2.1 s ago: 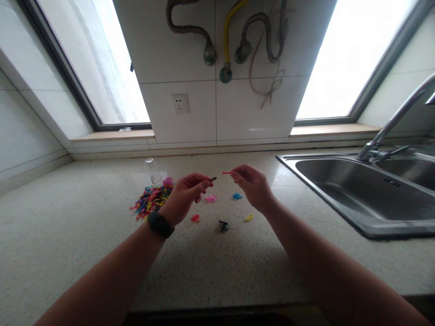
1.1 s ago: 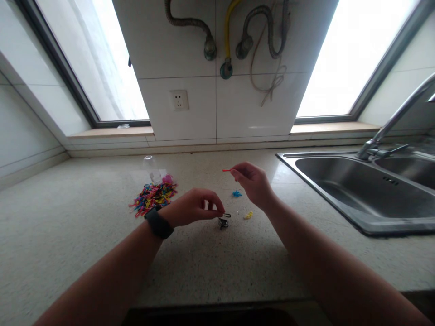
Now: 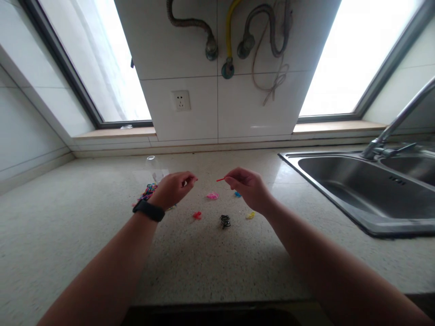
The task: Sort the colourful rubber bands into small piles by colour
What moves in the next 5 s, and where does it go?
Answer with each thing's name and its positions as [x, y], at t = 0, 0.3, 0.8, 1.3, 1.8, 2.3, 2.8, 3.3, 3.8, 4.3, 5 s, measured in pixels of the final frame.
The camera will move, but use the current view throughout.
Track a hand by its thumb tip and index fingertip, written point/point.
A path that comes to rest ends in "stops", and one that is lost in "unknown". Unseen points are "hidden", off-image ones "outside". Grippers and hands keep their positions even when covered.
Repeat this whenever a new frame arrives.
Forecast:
red rubber band: [221, 179] [220, 183] [198, 214] [199, 214] hidden hidden hidden hidden hidden hidden hidden
left hand: [195, 180]/[196, 182] [189, 177]/[190, 178] [191, 178]/[191, 180] [190, 177]/[191, 179] [180, 172]/[181, 174] [174, 174]/[173, 180] [171, 185]/[173, 183] [171, 189]/[171, 188] [172, 186]/[172, 185] stops
right hand: [226, 180]/[226, 181] [223, 180]/[224, 184] [202, 215]/[204, 214] [201, 214]/[204, 213] [240, 172]/[241, 178] [247, 169]/[244, 176] [246, 169]/[243, 177] [244, 170]/[243, 179] stops

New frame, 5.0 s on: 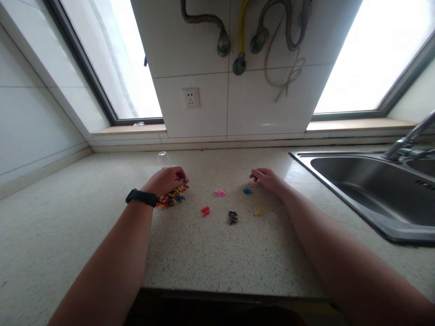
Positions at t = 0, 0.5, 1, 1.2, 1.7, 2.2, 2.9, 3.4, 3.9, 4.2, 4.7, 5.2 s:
black rubber band: hidden hidden hidden hidden hidden hidden [224, 180] [224, 181] [227, 179] [230, 176] [234, 172] [235, 172]
blue rubber band: hidden hidden [188, 181] [188, 179] [190, 174] [203, 169] [223, 174] stops
red rubber band: hidden hidden hidden hidden hidden [202, 175] [221, 181] [221, 182] [220, 182] stops
left hand: [184, 181]/[184, 179] [185, 183]/[188, 182] [185, 180]/[185, 180] [186, 180]/[185, 180] [190, 175]/[189, 177] [202, 169]/[202, 174] [222, 176]/[221, 179] [222, 178]/[221, 180] [221, 177]/[219, 178] stops
right hand: [252, 170]/[251, 179] [251, 171]/[251, 179] [251, 171]/[250, 179] [251, 171]/[250, 179] [251, 172]/[250, 180] [249, 172]/[248, 178] [226, 186]/[225, 185] [226, 186]/[226, 187] [229, 184]/[229, 186] [230, 180]/[231, 183] [235, 176]/[235, 181] [236, 177]/[235, 182]

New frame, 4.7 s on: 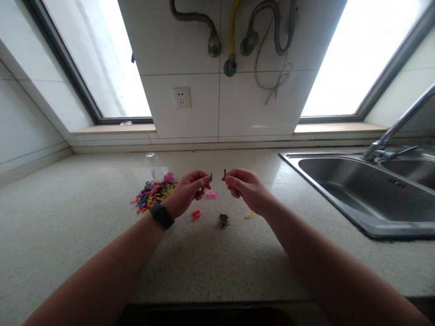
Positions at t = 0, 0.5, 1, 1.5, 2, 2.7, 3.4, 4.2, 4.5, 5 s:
black rubber band: [224, 174] [225, 174] [221, 208] [224, 215] hidden hidden hidden hidden hidden hidden
blue rubber band: [211, 177] [210, 176] [210, 177] [212, 179] [215, 181] [217, 184] stops
left hand: [210, 179]/[209, 181] [209, 178]/[208, 180] [209, 179]/[207, 181] [211, 180]/[209, 183] [214, 182]/[213, 185] stops
right hand: [226, 178]/[225, 183] [226, 180]/[226, 184] [229, 209]/[227, 211] [229, 215]/[232, 219] [221, 194]/[222, 198] [216, 193]/[218, 196] [220, 194]/[222, 196] stops

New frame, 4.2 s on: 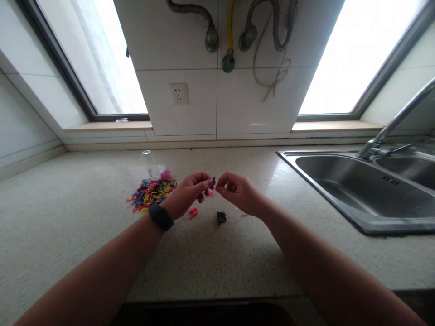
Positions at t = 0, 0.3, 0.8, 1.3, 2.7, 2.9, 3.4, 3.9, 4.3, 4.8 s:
blue rubber band: [214, 180] [214, 181] [214, 182] [216, 182] [221, 176] [224, 173] [225, 174] [223, 177] stops
red rubber band: hidden hidden hidden hidden [215, 181] [215, 181] [211, 192] [195, 208] [196, 210] hidden
left hand: [213, 181]/[212, 185] [213, 182]/[212, 184] [213, 182]/[212, 184] [216, 184]/[214, 186] [214, 184]/[213, 180] [213, 183]/[213, 180] [209, 194]/[211, 191] [196, 207]/[197, 209] [197, 208]/[198, 209] [202, 201]/[202, 202]
right hand: [217, 189]/[220, 190] [217, 188]/[220, 188] [215, 190]/[219, 191] [213, 191]/[219, 192] [221, 179]/[224, 177] [225, 174]/[228, 173] [226, 174]/[228, 174] [225, 176]/[226, 177] stops

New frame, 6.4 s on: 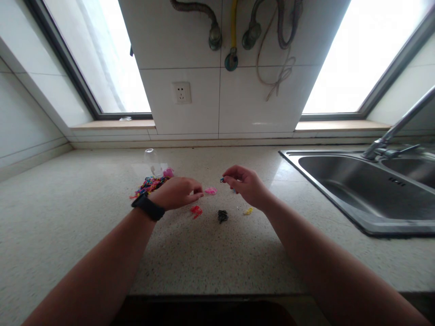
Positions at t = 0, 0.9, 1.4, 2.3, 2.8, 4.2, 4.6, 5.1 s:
blue rubber band: [223, 179] [224, 177] [225, 177] [219, 182] [226, 176] [236, 184] [236, 188] hidden
black rubber band: [222, 181] [224, 179] [224, 179] [218, 185] [217, 212] hidden hidden hidden
left hand: [204, 195]/[200, 197] [204, 195]/[201, 197] [206, 194]/[203, 197] [217, 192]/[216, 192] [214, 209]/[218, 211] [206, 193]/[208, 190] [204, 192]/[207, 190] [198, 183]/[200, 182]
right hand: [224, 178]/[223, 178] [227, 175]/[225, 176] [226, 174]/[225, 177] [220, 181]/[219, 183] [227, 176]/[226, 176] [237, 184]/[235, 184] [237, 187]/[235, 187] [245, 172]/[242, 174]

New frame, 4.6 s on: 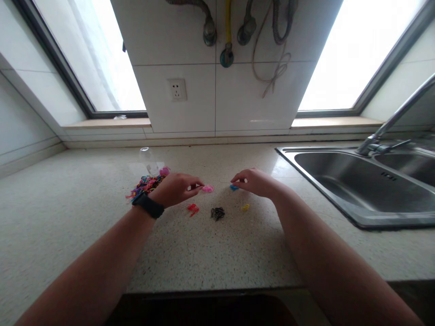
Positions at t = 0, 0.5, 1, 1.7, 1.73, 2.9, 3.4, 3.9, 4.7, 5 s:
yellow rubber band: hidden hidden hidden hidden hidden hidden [172, 178] [204, 184] [212, 178] [214, 179]
left hand: [201, 190]/[204, 188] [194, 181]/[196, 180] [163, 162]/[163, 160] [167, 182]/[167, 181] [166, 182]/[167, 181] [164, 183]/[163, 184] [176, 177]/[174, 178] [204, 186]/[203, 188] [213, 181]/[211, 183] [213, 181]/[211, 183]
right hand: [234, 184]/[232, 184] [242, 169]/[239, 172] [240, 171]/[237, 174] [239, 172]/[237, 175] [239, 172]/[237, 175] [239, 173]/[237, 176] [238, 173]/[237, 176] [238, 173]/[236, 175] [214, 183]/[218, 184] [216, 181]/[219, 184]

